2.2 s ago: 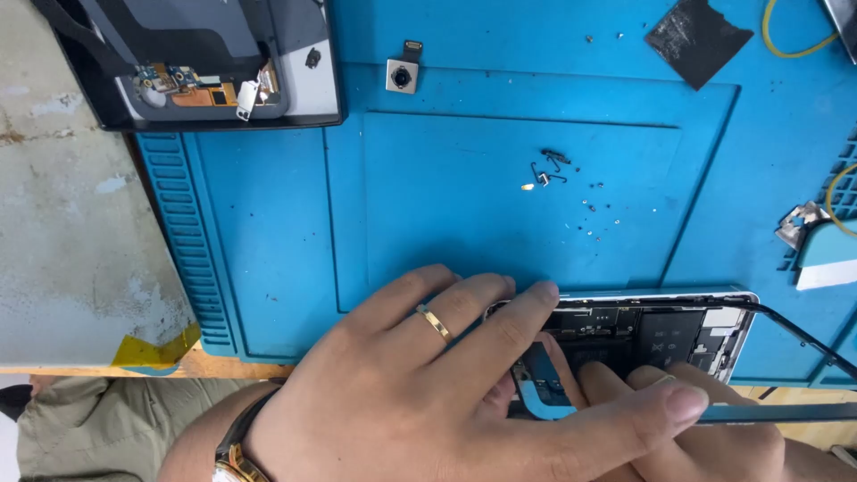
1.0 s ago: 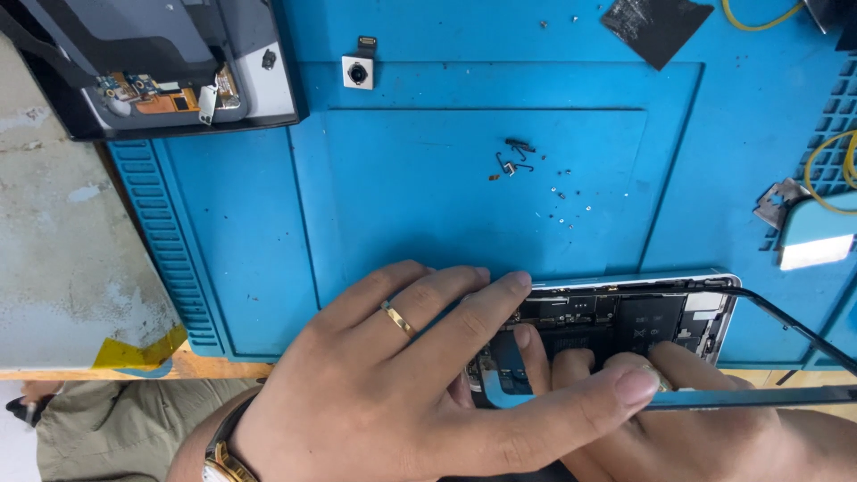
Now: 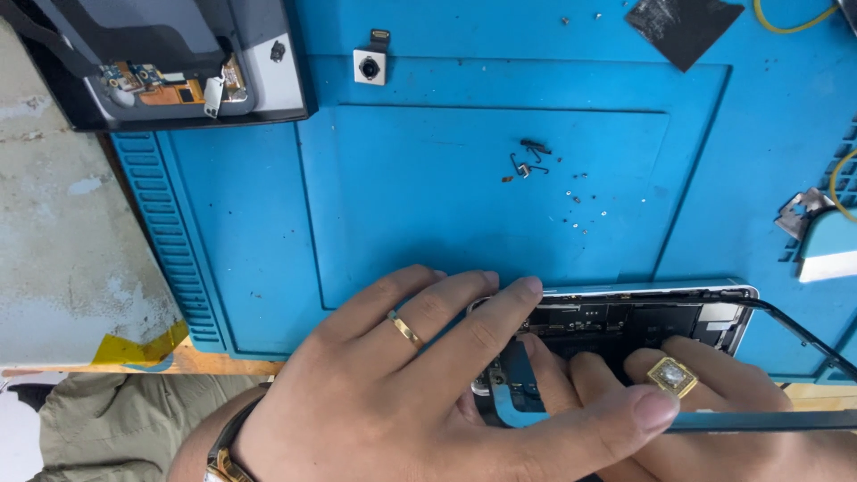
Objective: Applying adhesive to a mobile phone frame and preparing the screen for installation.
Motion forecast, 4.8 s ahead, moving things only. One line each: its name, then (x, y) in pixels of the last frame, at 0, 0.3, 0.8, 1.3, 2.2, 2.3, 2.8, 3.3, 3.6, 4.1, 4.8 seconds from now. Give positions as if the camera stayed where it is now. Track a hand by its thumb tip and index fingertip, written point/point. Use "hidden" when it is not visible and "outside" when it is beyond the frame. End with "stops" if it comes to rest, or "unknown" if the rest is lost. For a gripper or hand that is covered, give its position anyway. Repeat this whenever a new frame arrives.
opened phone body with exposed battery: (613, 343) (613, 341) (610, 340) (610, 343) (615, 343) (619, 349) (633, 371) (607, 360) (606, 351) (610, 351) (599, 351)
thin black screen bezel frame: (676, 361) (661, 357) (643, 360) (658, 363) (681, 367) (686, 372) (655, 382) (620, 368) (616, 359) (617, 355) (606, 355)
left hand: outside/(650, 390) outside/(650, 392) outside/(633, 389) (623, 456)/(647, 394) outside/(640, 393) outside/(644, 399) (544, 411)/(648, 445) (540, 452)/(556, 406) (532, 434)/(534, 396) (531, 410)/(531, 378) (508, 421)/(480, 331)
right hand: (579, 470)/(542, 400) (572, 477)/(545, 379) outside/(560, 403) (533, 439)/(549, 380) outside/(547, 410) (550, 437)/(531, 372) (805, 467)/(737, 368) (721, 445)/(687, 386) (696, 438)/(688, 391) (692, 433)/(677, 348) (701, 414)/(661, 331)

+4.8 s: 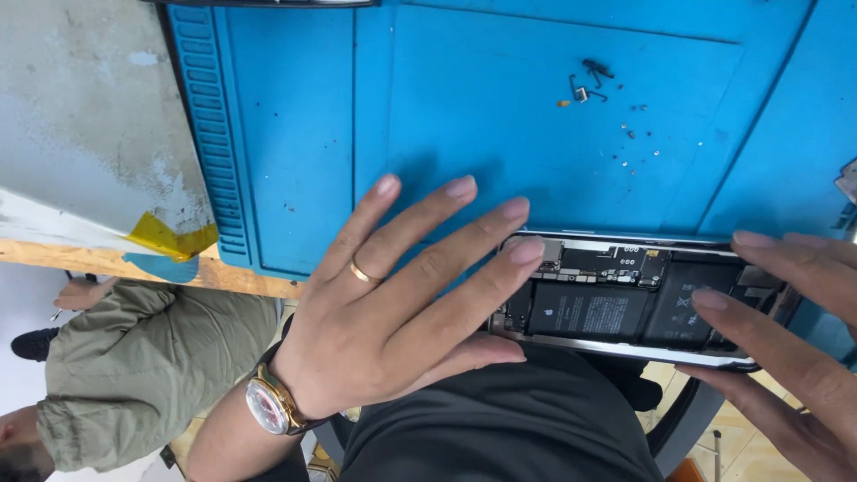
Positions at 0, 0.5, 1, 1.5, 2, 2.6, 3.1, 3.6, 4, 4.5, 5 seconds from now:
opened phone body with exposed battery: (632, 297) (632, 300) (635, 298) (635, 301) (637, 299) (638, 298) (640, 303) (633, 302) (635, 301) (645, 305) (671, 310)
thin black screen bezel frame: (639, 301) (640, 304) (643, 302) (642, 307) (645, 304) (645, 304) (646, 309) (640, 308) (642, 307) (644, 310) (664, 309)
left hand: (538, 349)/(527, 247) (536, 348)/(519, 233) (550, 342)/(528, 258) (495, 328)/(497, 333) (502, 341)/(489, 333) (532, 366)/(519, 250) (550, 371)/(531, 240) (565, 344)/(558, 268) (547, 302)/(557, 265) (555, 353)/(562, 274) (552, 376)/(555, 256)
right hand: (721, 382)/(694, 289) (717, 378)/(689, 281) (729, 375)/(687, 288) (721, 382)/(686, 289) (718, 381)/(692, 294) (728, 383)/(694, 288) (727, 386)/(695, 284) (736, 397)/(690, 292) (727, 387)/(707, 292) (716, 392)/(751, 297) (711, 478)/(704, 417)

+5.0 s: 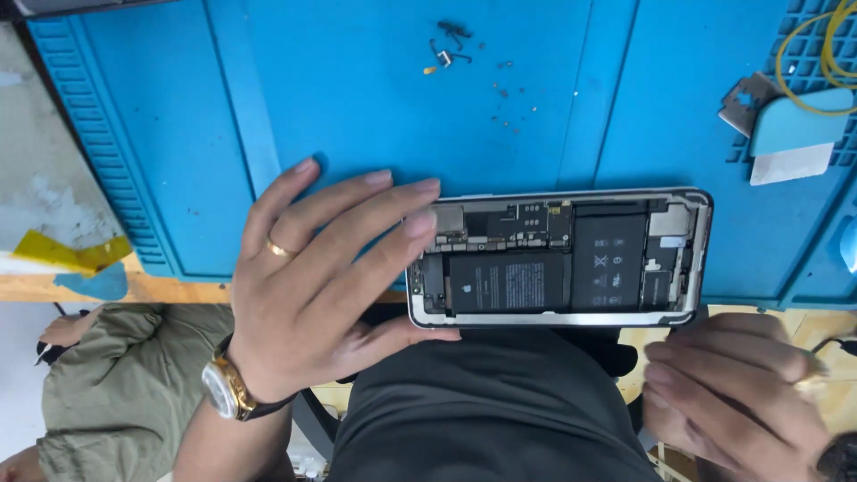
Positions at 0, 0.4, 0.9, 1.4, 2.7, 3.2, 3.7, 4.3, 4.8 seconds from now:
opened phone body with exposed battery: (557, 261) (549, 253) (543, 246) stops
thin black screen bezel frame: (560, 262) (551, 256) (547, 252) stops
left hand: (451, 344)/(430, 220) (456, 352)/(406, 231) outside outside/(294, 478) (361, 437)/(366, 335) (357, 438)/(359, 343) outside/(239, 342) outside outside
right hand: (646, 431)/(638, 371) (575, 468)/(563, 459) unknown

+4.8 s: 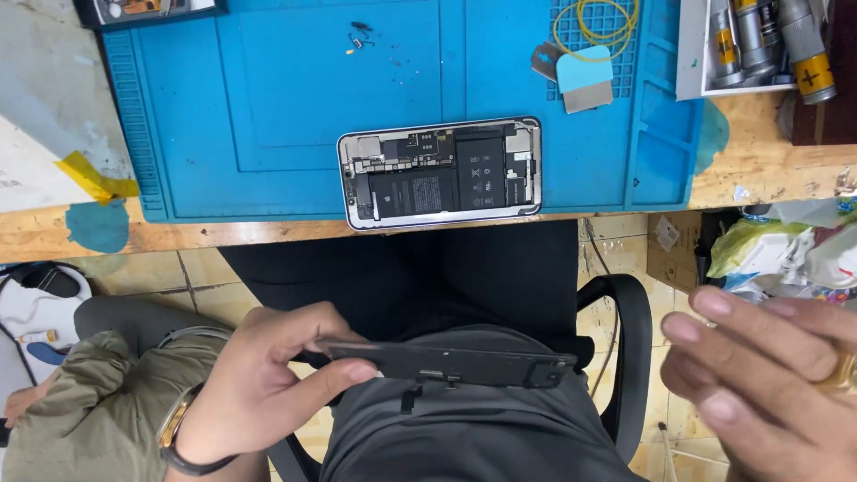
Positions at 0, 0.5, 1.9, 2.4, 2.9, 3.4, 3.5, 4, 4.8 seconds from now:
black replacement phone screen: (449, 364) (468, 336) (421, 127) (422, 129) (413, 128) (414, 132) (414, 135) (408, 138) (404, 123)
left hand: (369, 364)/(346, 367) (396, 345)/(402, 336) (366, 153)/(362, 124) (365, 153)/(360, 124) (358, 138)/(360, 131) (364, 148)/(356, 124) (363, 153)/(354, 126) (351, 146)/(343, 126) (318, 135)/(327, 112)
right hand: (702, 352)/(697, 383) (568, 372)/(529, 325) unknown

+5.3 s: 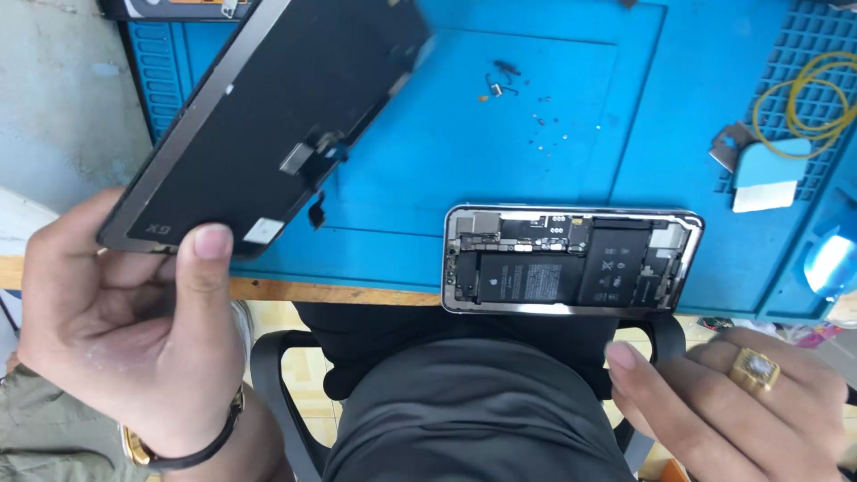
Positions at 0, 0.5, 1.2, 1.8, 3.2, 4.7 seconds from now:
thin black screen bezel frame: (570, 262) (570, 262) (570, 262) (573, 263) (574, 263) (589, 285)
black replacement phone screen: (274, 114) (290, 127) (325, 131) stops
left hand: (215, 222)/(130, 198) (244, 217)/(159, 194) (499, 334)/(469, 243) (530, 303)/(502, 202) (495, 303)/(470, 201) (516, 304)/(469, 209)
right hand: (617, 372)/(610, 352) (665, 342)/(665, 312) (581, 373)/(608, 234) (572, 351)/(583, 226) (653, 335)/(665, 213) (629, 354)/(637, 210)

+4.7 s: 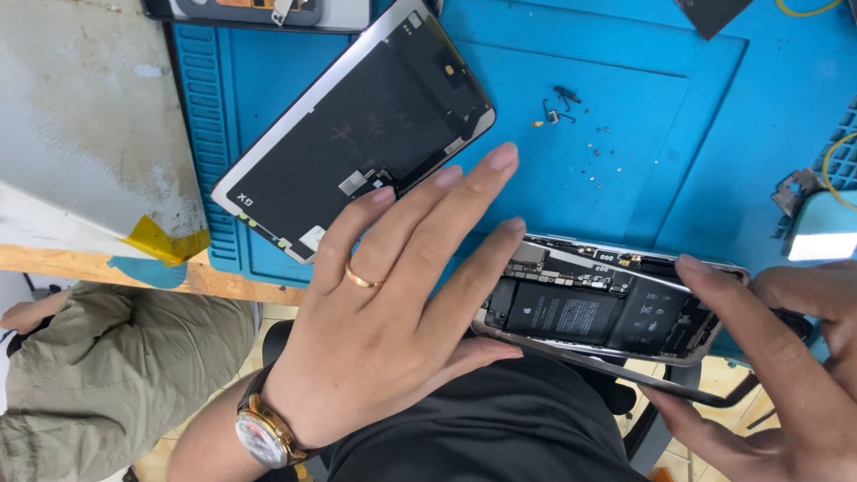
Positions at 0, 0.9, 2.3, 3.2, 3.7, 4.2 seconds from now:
opened phone body with exposed battery: (609, 301) (609, 301) (609, 301) (609, 301) (626, 297) (629, 314)
thin black screen bezel frame: (629, 321) (620, 322) (587, 304) (622, 319) (446, 452) outside
left hand: (548, 335)/(510, 233) (528, 365)/(496, 253) (497, 251)/(482, 253) (537, 331)/(496, 261) outside/(311, 403) outside/(292, 451)
right hand: (660, 392)/(689, 244) (660, 394)/(692, 243) (525, 303)/(527, 285) (586, 402)/(596, 383) (643, 405)/(723, 285) (661, 418)/(739, 303)

